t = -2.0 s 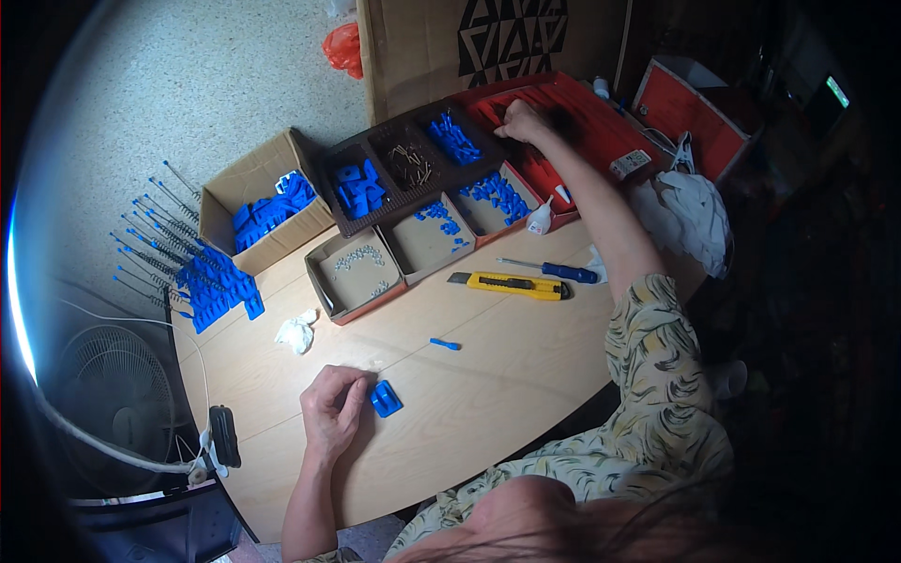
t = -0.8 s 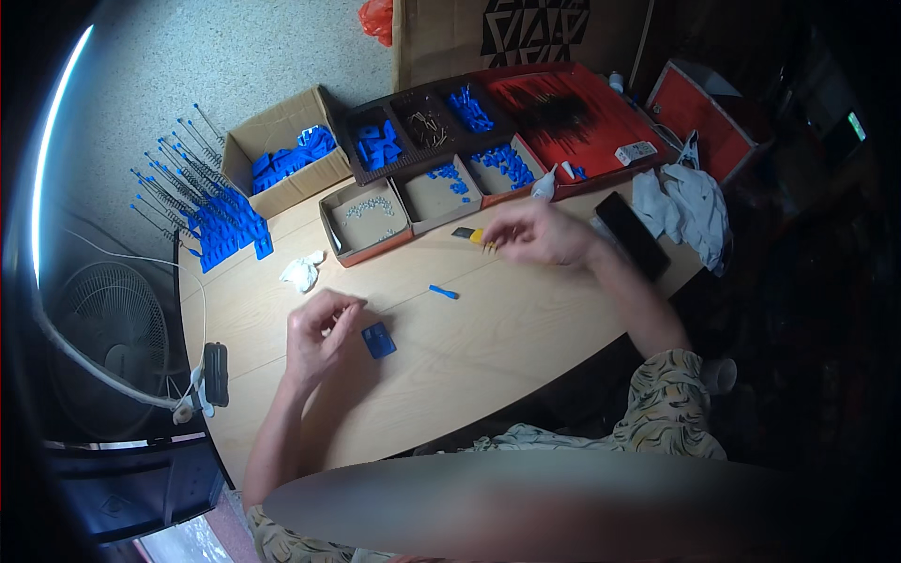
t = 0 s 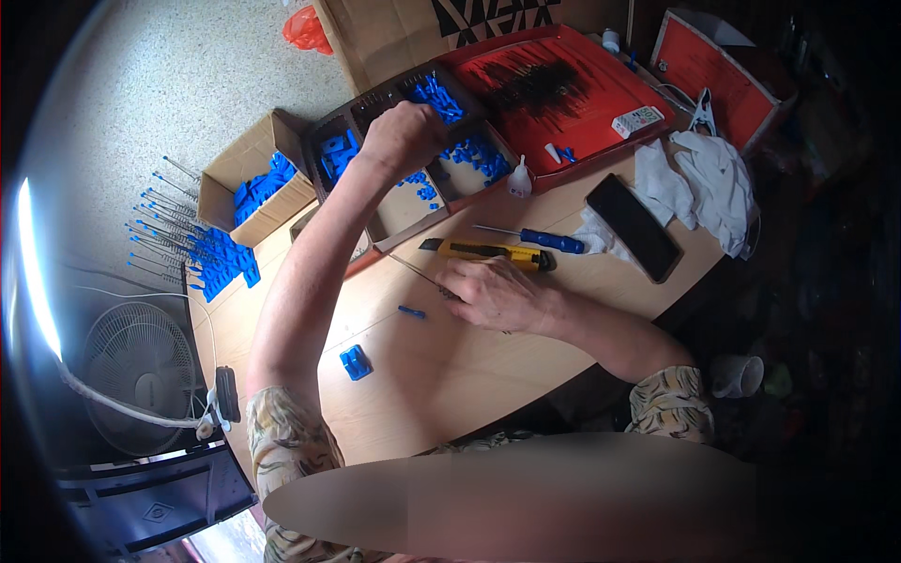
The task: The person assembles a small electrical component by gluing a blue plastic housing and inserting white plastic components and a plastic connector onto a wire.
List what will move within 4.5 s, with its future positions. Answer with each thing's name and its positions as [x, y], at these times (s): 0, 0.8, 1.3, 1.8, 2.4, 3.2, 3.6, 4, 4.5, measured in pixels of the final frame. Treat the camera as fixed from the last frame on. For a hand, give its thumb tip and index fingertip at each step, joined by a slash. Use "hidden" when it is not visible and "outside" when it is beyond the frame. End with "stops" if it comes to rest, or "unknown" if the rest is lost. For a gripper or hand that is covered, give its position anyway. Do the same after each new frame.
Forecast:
small white glue bottle: [520, 179] [520, 179] [520, 179] [517, 181] [342, 321] [335, 317] stops
left hand: [434, 142]/[439, 144] [408, 184]/[413, 180] [408, 187]/[417, 181] [352, 240]/[362, 237] [306, 333]/[313, 327] [322, 338]/[329, 326] stops
right hand: [453, 301]/[446, 281] [448, 303]/[451, 283] [458, 260]/[472, 247] [516, 187]/[524, 167] [349, 304]/[346, 276] [347, 308]/[356, 309] stops

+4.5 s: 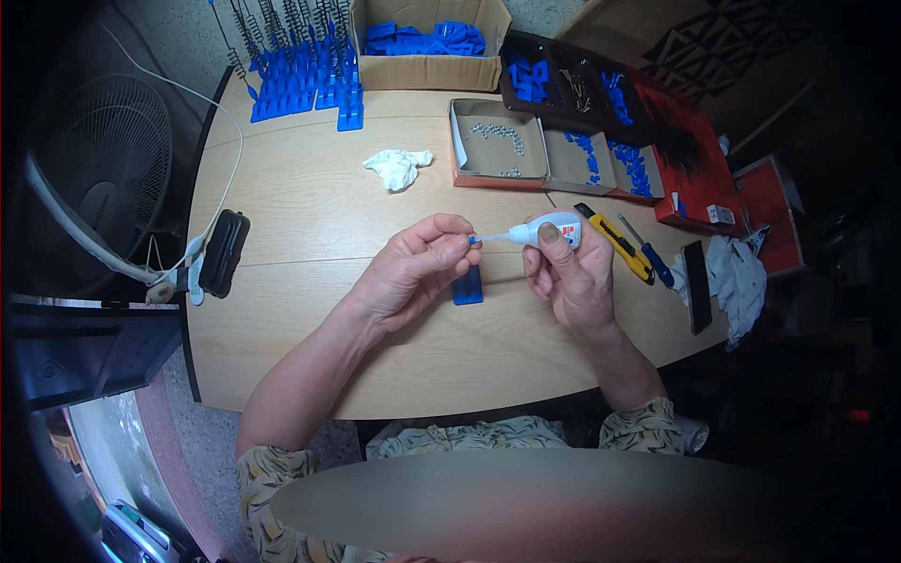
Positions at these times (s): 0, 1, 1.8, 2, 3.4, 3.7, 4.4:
black coiled wire antenna: [589, 266] [589, 266] [589, 255] [616, 267] [624, 227] [621, 225] [609, 230]
tiny blue plastic end cap: [472, 239] [452, 234] [455, 234] [460, 231] [478, 254] stops
small white glue bottle: [552, 231] [658, 206] [666, 209] stops
left hand: [459, 240]/[467, 229] [444, 233]/[450, 221] [445, 232]/[449, 220] [448, 230]/[454, 217] [465, 252]/[472, 242] stops
right hand: [549, 226]/[532, 227] [675, 198]/[672, 189] [588, 261]/[590, 237] [610, 266]/[598, 240] [607, 239]/[593, 214] [605, 236]/[591, 209] [577, 244]/[576, 213]

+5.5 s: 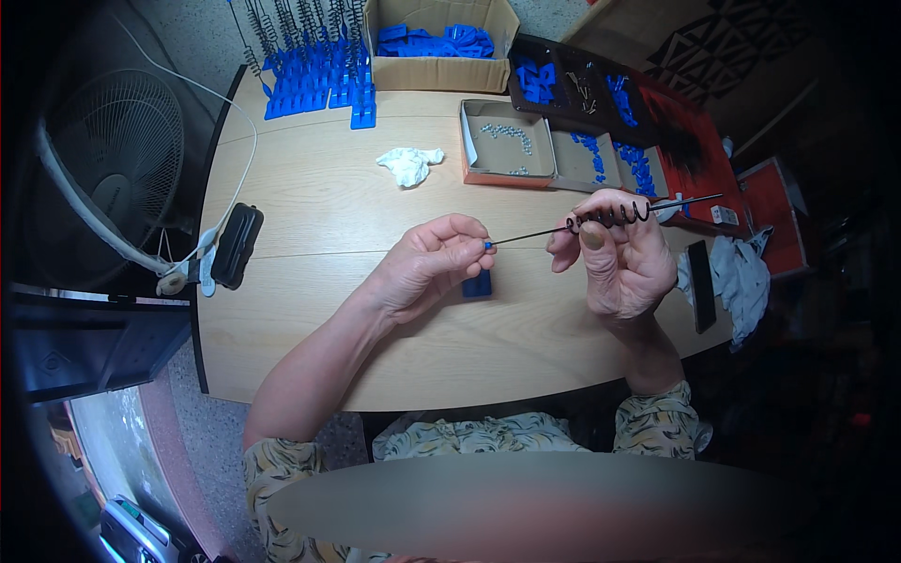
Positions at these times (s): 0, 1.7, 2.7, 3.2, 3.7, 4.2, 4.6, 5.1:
black coiled wire antenna: [608, 217] [530, 181] [525, 176] [526, 177] [528, 175] [531, 174] [532, 172] [544, 159]
tiny blue plastic end cap: [489, 245] [494, 213] hidden hidden hidden [489, 217] stops
crumpled white tissue: [408, 166] [424, 164] [465, 197] [486, 215] [485, 215] [429, 169] [399, 146] [394, 148]
left hand: [477, 241]/[481, 235] [415, 177]/[416, 163] unknown
right hand: [580, 230]/[580, 202] [510, 198]/[522, 185] [508, 192]/[516, 182] [509, 192]/[517, 181] [510, 193]/[520, 184] [507, 192]/[521, 189] [507, 189]/[519, 187] [519, 176]/[529, 179]

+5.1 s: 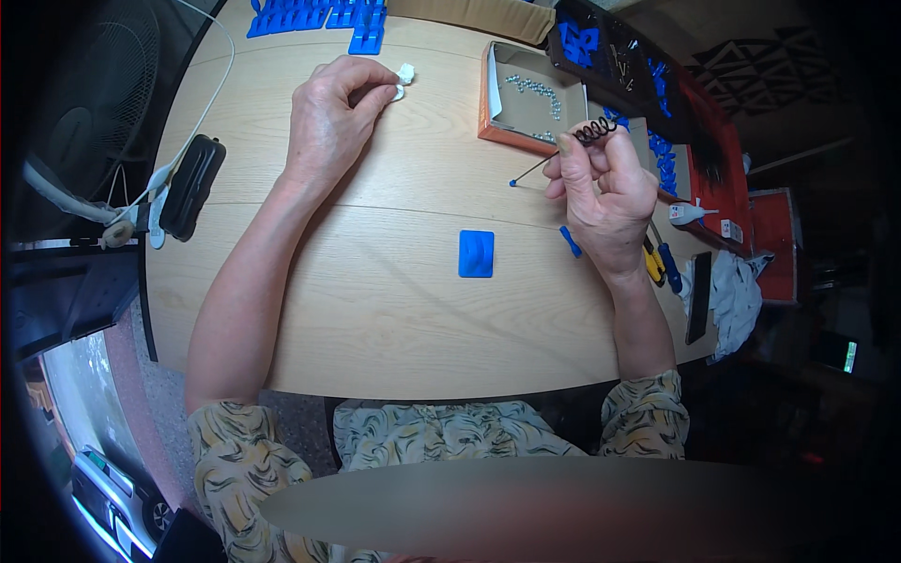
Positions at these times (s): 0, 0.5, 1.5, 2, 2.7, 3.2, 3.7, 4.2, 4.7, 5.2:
black coiled wire antenna: [593, 132] [633, 131] [691, 155] [675, 151] [579, 125] [605, 146] [608, 151] [599, 150] [621, 153] [615, 151]
tiny blue plastic end cap: [512, 183] [534, 184] [538, 205] [534, 202] [531, 176] [514, 187] stops
left hand: [393, 88]/[394, 81] [452, 121]/[452, 84] [523, 218]/[521, 207] [519, 213]/[517, 203] [481, 187]/[480, 167] [503, 202]/[497, 188] stops
right hand: [559, 144]/[569, 150] [605, 133]/[614, 146] [654, 151]/[656, 155] [632, 169]/[638, 150] [557, 139]/[566, 136] [572, 159]/[584, 152] [574, 166]/[587, 155] [565, 166]/[579, 152] [584, 165]/[596, 152] [581, 165]/[590, 151]

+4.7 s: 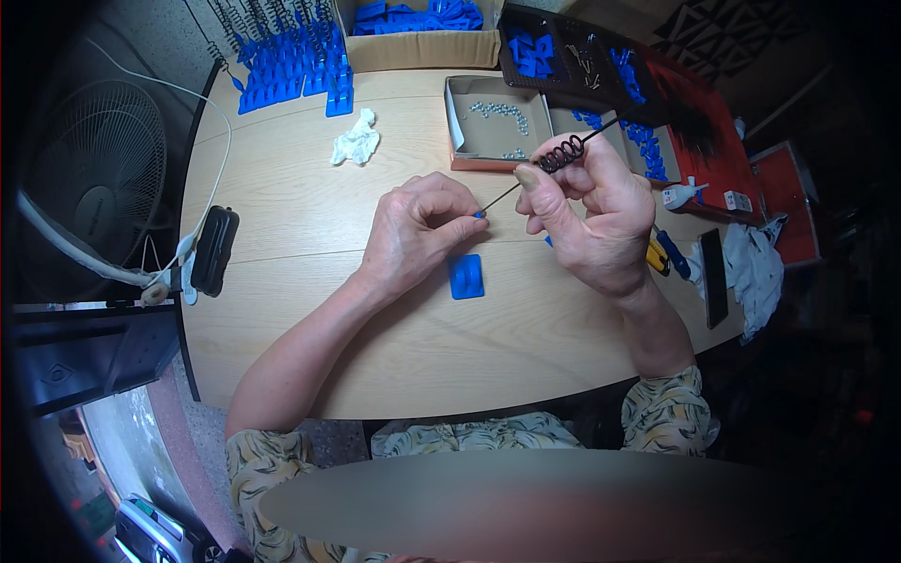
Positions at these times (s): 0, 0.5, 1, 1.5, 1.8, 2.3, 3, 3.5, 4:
black coiled wire antenna: [560, 155] [555, 154] [559, 153] [558, 153] [552, 156] [540, 138] [527, 136] stops
tiny blue plastic end cap: [480, 214] [480, 214] [479, 213] [480, 213] [479, 212] [494, 194] hidden hidden hidden
left hand: [479, 225]/[474, 219] [478, 224]/[474, 219] [478, 224]/[473, 219] [479, 224]/[474, 218] [479, 224]/[476, 217] [468, 218]/[466, 208] [500, 188]/[503, 165] [494, 177]/[489, 168] [496, 175]/[490, 167]
right hand: [528, 176]/[537, 161] [526, 177]/[533, 161] [526, 174]/[534, 159] [521, 175]/[541, 166] [516, 179]/[535, 167] [518, 157]/[528, 152] [510, 154]/[524, 153] [501, 161]/[523, 155] [502, 159]/[524, 150]

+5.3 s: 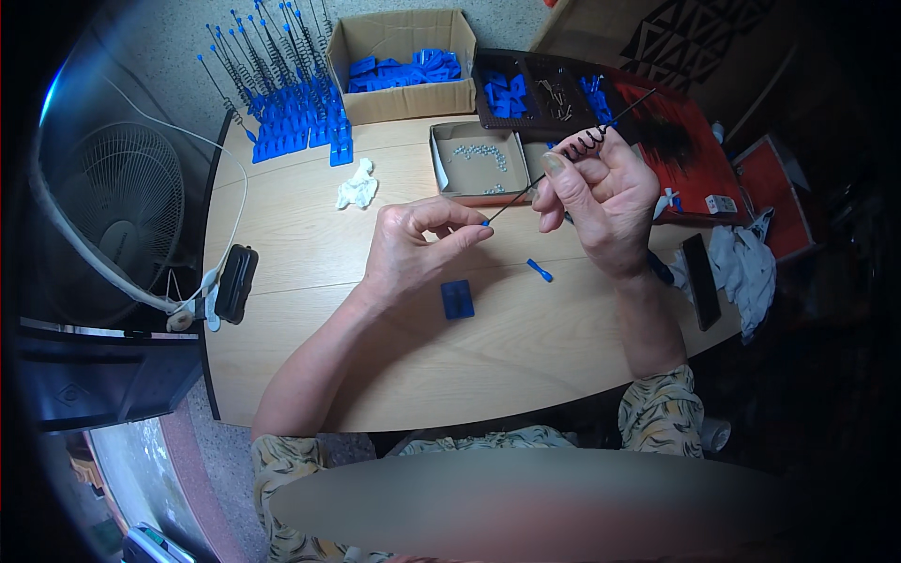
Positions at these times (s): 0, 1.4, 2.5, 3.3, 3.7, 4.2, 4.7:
black coiled wire antenna: [580, 146] [502, 165] [515, 167] [523, 161] [523, 161] [521, 164] [608, 156]
crumpled white tissue: [358, 186] [358, 186] [365, 206] [354, 212] stops
left hand: [482, 233]/[480, 227] [340, 190]/[339, 181] [367, 209]/[366, 196] stops
right hand: [554, 159]/[554, 157] [491, 184]/[505, 178] [497, 188]/[509, 188] [505, 181]/[513, 183] [505, 180]/[513, 183] [501, 182]/[514, 185] [582, 168]/[579, 149]

